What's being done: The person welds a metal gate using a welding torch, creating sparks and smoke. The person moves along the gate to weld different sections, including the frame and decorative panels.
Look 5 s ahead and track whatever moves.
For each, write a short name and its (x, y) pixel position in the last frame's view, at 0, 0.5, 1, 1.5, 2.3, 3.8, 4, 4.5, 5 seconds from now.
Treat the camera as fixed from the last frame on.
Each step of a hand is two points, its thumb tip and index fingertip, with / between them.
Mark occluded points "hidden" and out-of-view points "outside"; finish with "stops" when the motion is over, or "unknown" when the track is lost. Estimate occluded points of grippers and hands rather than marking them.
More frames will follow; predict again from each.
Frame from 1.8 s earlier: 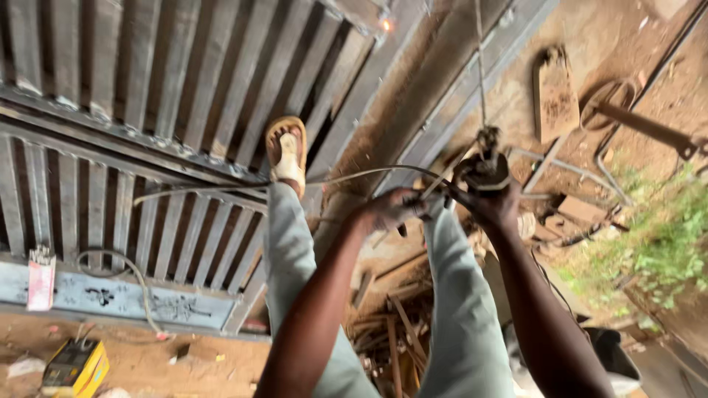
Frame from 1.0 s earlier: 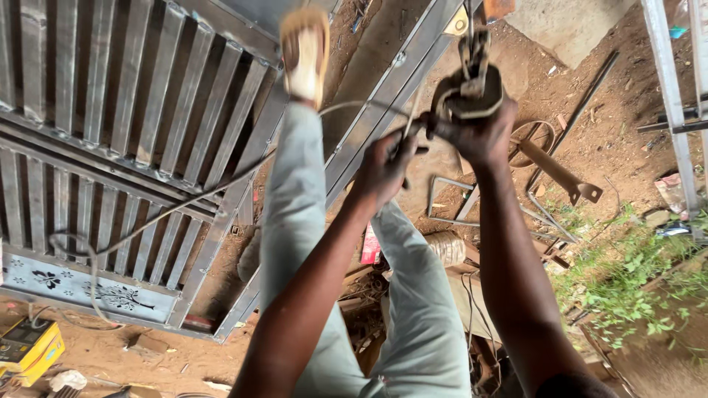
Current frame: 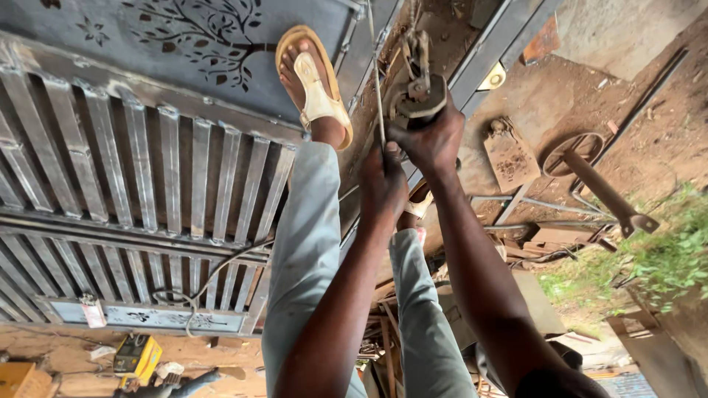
welding electrode holder: (421, 94) (428, 87) (433, 81) (435, 77) (438, 78) (435, 89) stops
thin welding rod: (377, 80) (389, 76) (396, 73) (399, 73) (402, 75) (404, 81) stops
left hand: (393, 146)/(399, 153) (400, 141)/(389, 128) (405, 135)/(392, 121) (408, 138)/(393, 123) (411, 141)/(396, 131) (414, 148)/(401, 138) (416, 149)/(402, 140) (414, 148)/(410, 135) (415, 143)/(400, 137)
right hand: (390, 123)/(414, 92) (393, 116)/(418, 85) (400, 113)/(419, 80) (404, 110)/(422, 77) (403, 107)/(426, 76) (402, 123)/(421, 90) stops

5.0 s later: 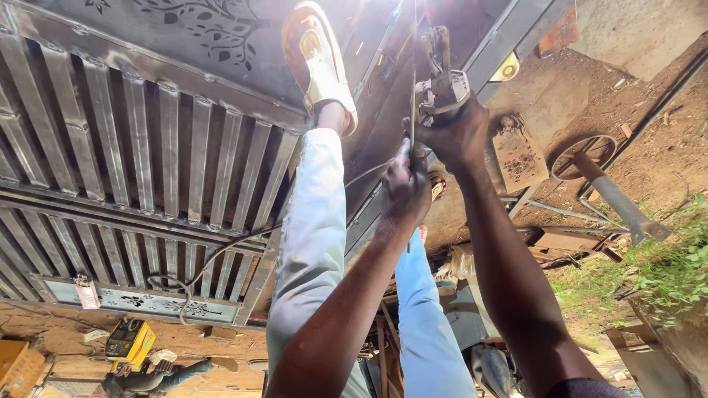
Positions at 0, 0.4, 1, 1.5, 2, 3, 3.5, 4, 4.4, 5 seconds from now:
welding electrode holder: (444, 88) (444, 86) (444, 86) (453, 99) (427, 138) (433, 129) stops
thin welding rod: (414, 82) (414, 81) (415, 81) (419, 86) (400, 121) (408, 125) stops
left hand: (420, 144)/(406, 138) (422, 143)/(404, 134) (423, 143)/(406, 133) (426, 152)/(422, 136) (417, 187)/(412, 169) (420, 177)/(408, 172) (421, 176)/(411, 166) (422, 181)/(416, 173) (420, 175)/(422, 174) (423, 177)/(410, 172)
right hand: (406, 122)/(429, 88) (407, 118)/(431, 84) (409, 119)/(431, 85) (410, 121)/(440, 85) (401, 166)/(420, 134) (405, 161)/(425, 129) (403, 161)/(426, 124) (403, 157)/(425, 123) stops

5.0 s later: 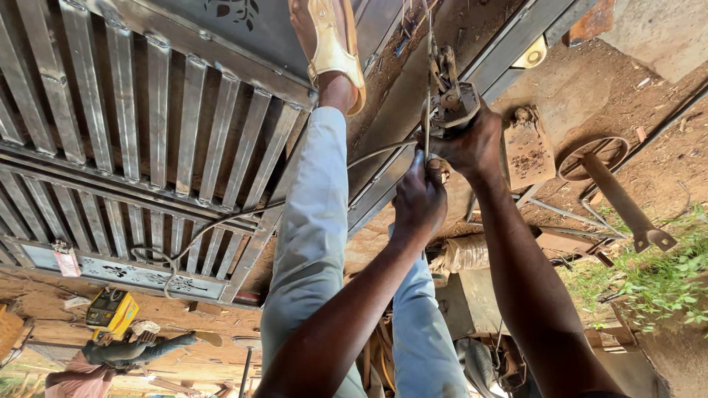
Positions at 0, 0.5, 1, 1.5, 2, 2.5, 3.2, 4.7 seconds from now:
welding electrode holder: (454, 103) (453, 101) (454, 100) (452, 98) (451, 97) (451, 100) (451, 96) (449, 85)
left hand: (435, 157)/(421, 152) (433, 161)/(419, 132) (436, 156)/(420, 148) (432, 157)/(429, 145) (432, 155)/(420, 130) (433, 160)/(425, 142) (429, 159)/(420, 140) (432, 146)/(412, 137)
right hand: (417, 132)/(443, 100) (414, 132)/(443, 92) (416, 130)/(442, 96) (412, 127)/(440, 91) (415, 130)/(440, 98) (412, 129)/(439, 96) (418, 125)/(434, 94) (412, 120)/(436, 87)

